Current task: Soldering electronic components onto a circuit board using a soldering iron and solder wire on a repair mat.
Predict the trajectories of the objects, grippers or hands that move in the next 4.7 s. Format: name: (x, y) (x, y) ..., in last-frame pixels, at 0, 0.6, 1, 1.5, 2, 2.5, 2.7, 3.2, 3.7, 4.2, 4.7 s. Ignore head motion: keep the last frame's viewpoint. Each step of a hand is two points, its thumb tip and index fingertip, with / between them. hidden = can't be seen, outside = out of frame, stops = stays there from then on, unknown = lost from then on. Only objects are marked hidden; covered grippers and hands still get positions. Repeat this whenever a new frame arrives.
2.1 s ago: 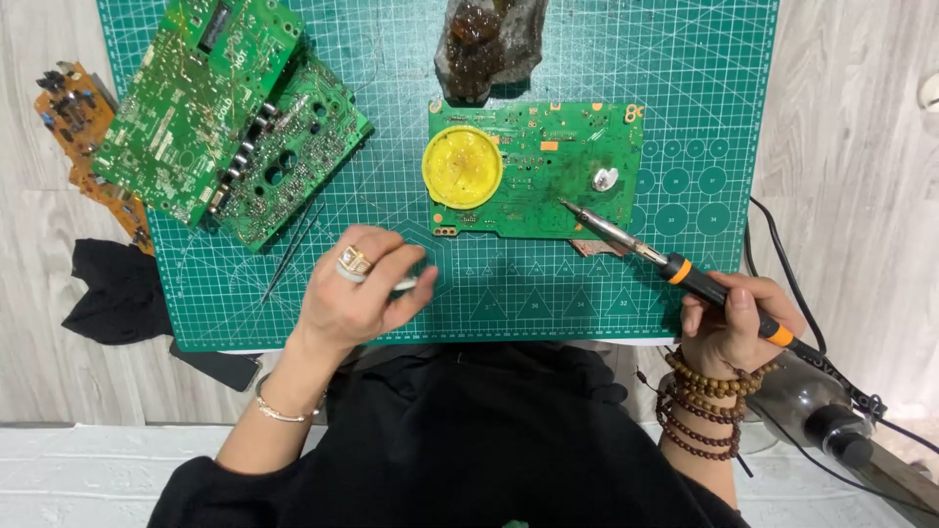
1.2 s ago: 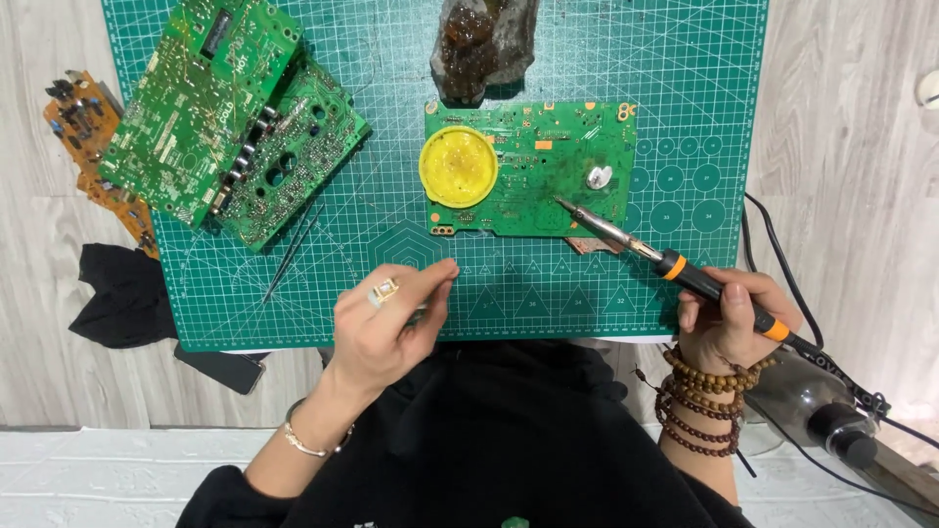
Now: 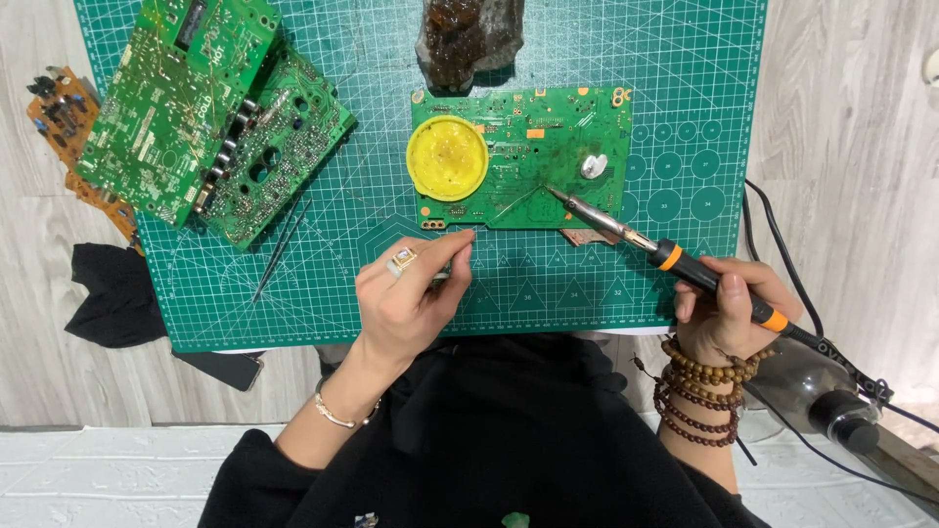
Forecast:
solder wire spool with green and white label: (439, 274) (438, 273) (439, 272) (441, 272) (444, 271) (448, 270) (449, 269) (451, 267) (453, 266) (457, 264) (461, 262)
left hand: (463, 245)/(467, 234) (461, 243)/(466, 235) (461, 242)/(465, 234) (463, 240)/(471, 231) (468, 240)/(472, 232) (469, 238)/(474, 230) (471, 236)/(476, 228) (472, 237)/(477, 226) (473, 235)/(478, 225) stops

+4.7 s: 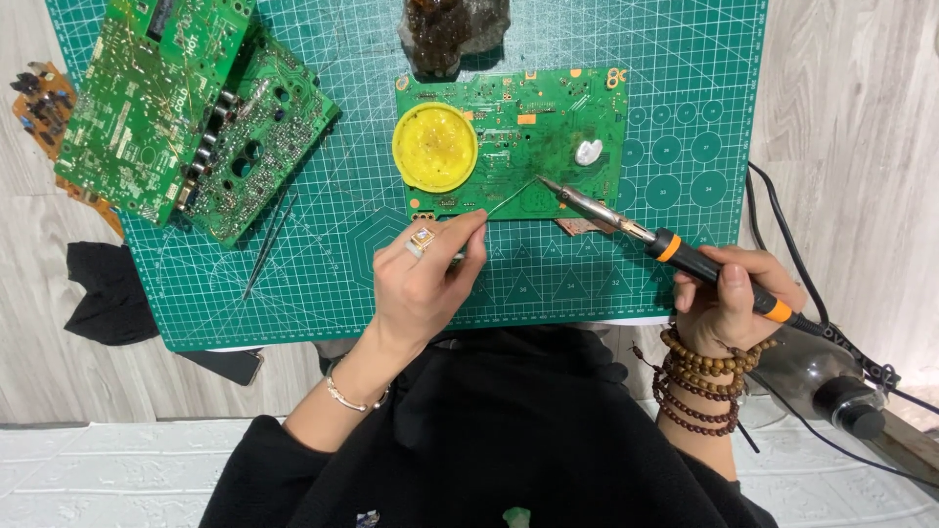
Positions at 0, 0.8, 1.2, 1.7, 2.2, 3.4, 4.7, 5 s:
solder wire spool with green and white label: (455, 257) (457, 257) (461, 255) (440, 256) (421, 260) (467, 252) (473, 247) (475, 245)
left hand: (474, 227)/(478, 215) (478, 226)/(482, 212) (480, 224)/(485, 212) (463, 222)/(466, 208) (448, 230)/(446, 215) (490, 229)/(487, 215) (494, 220)/(494, 208) (495, 216)/(496, 206)

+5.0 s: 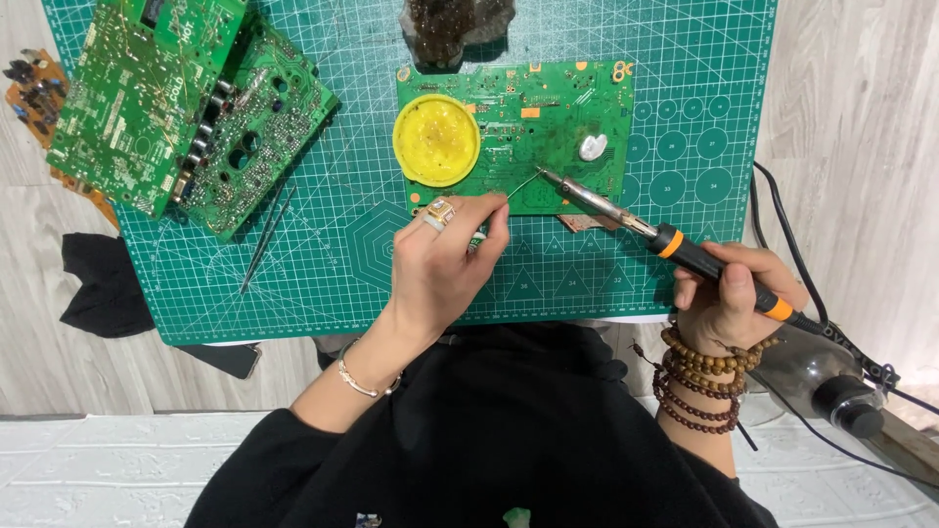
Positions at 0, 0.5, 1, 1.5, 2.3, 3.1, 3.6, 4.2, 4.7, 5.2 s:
solder wire spool with green and white label: (475, 239) (480, 238) (485, 236) (491, 234) (414, 257) (418, 264) (398, 260) (400, 251) stops
left hand: (496, 209)/(498, 200) (501, 209)/(502, 197) (505, 204)/(507, 194) (509, 203)/(514, 193) (444, 231)/(437, 212) (452, 243)/(447, 226) (423, 222)/(400, 194) (421, 207)/(427, 202) (424, 209)/(427, 208) (426, 212)/(429, 210)
right hand: (739, 267)/(717, 254) (741, 269)/(717, 255) (736, 269)/(716, 255) (737, 275)/(718, 258) (728, 275)/(712, 260) (737, 277)/(718, 258) (737, 277)/(720, 260) (748, 282)/(726, 267) (746, 280)/(726, 267) (764, 271)/(737, 260)

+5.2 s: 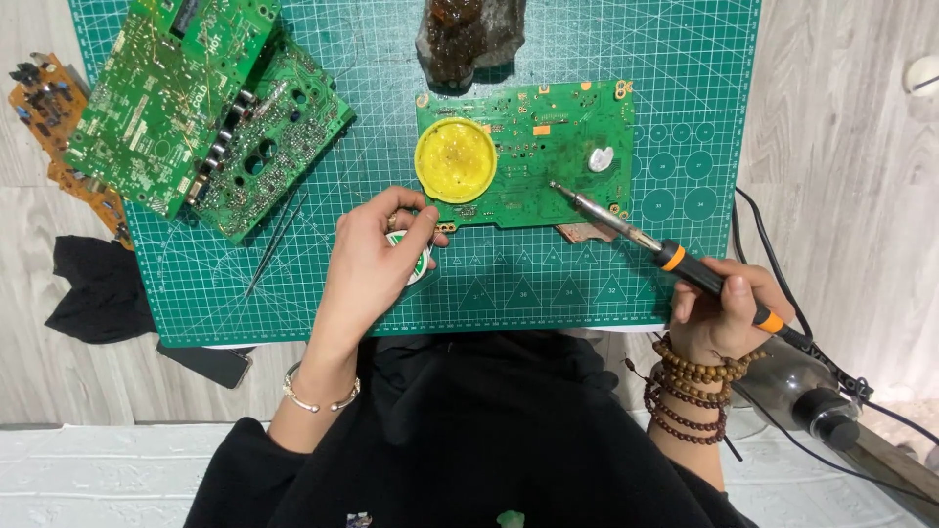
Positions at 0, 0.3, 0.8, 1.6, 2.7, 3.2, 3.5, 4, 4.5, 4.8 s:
black and orange soldering iron: (671, 258) (672, 249) (702, 240) (706, 241) (681, 258) (683, 257) (680, 254) (686, 254) (678, 256) (704, 254)
solder wire spool with green and white label: (406, 255) (408, 255) (412, 258) (411, 255) (413, 255) (414, 256) (414, 255) (414, 257) (414, 261) (383, 266)
left hand: (433, 217)/(435, 216) (434, 218)/(438, 217) (440, 219)/(438, 220) (438, 216)/(440, 236) (440, 218)/(440, 238) (441, 217)/(440, 237) (441, 219)/(440, 235) (441, 220)/(441, 239) (441, 221)/(440, 238) (417, 248)/(411, 245)
right hand: (740, 278)/(716, 269) (738, 271)/(713, 260) (790, 254)/(732, 239) (790, 243)/(734, 259) (765, 267)/(718, 262) (762, 273)/(721, 262) (757, 272)/(719, 262) (760, 275)/(725, 262) (755, 275)/(721, 263) (783, 267)/(737, 257)

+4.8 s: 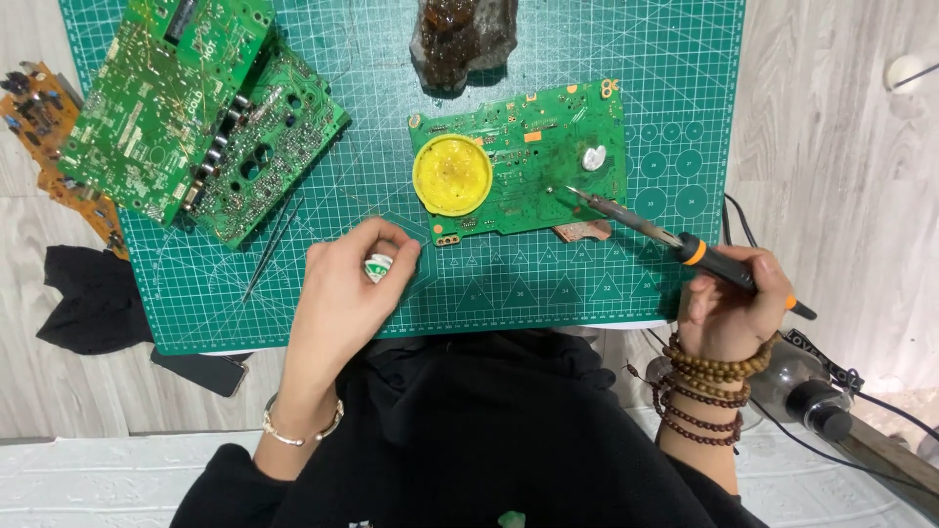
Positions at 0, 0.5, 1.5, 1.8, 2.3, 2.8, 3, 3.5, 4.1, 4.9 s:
black and orange soldering iron: (693, 251) (701, 236) (683, 253) (704, 256) (699, 248) (658, 261) (657, 255) (672, 257) stops
solder wire spool with green and white label: (379, 268) (401, 300) (408, 304) (423, 326) (429, 319) (431, 261) (383, 278) (369, 270) stops
left hand: (412, 249)/(406, 247) (440, 286)/(444, 263) (445, 299)/(441, 302) (470, 351)/(472, 347) (461, 297)/(471, 319) (472, 235)/(468, 225) (416, 247)/(415, 240) (437, 280)/(439, 274) (413, 242)/(410, 229) (386, 322)/(387, 316)
right hand: (769, 262)/(725, 252) (789, 251)/(734, 243) (766, 266)/(713, 256) (764, 253)/(714, 249) (769, 263)/(731, 243) (729, 282)/(695, 260) (731, 275)/(692, 252) (743, 280)/(708, 254) (752, 286)/(713, 265) (753, 282)/(715, 261)

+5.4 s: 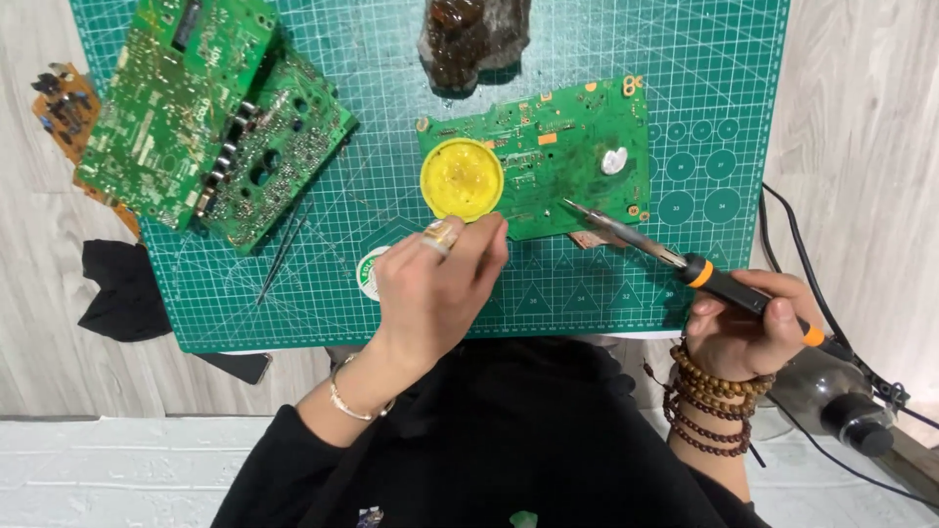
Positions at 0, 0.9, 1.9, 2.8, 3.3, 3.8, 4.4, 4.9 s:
short piece of thin wire: hidden (546, 208) hidden (486, 246) (516, 242) (518, 239) (522, 236) (525, 235)
left hand: (492, 224)/(491, 218) (529, 207)/(521, 221) (518, 223)/(527, 196) (448, 265)/(451, 251) (474, 258)/(483, 245) (476, 254)/(485, 241) (481, 248)/(489, 237) (487, 248)/(496, 237)

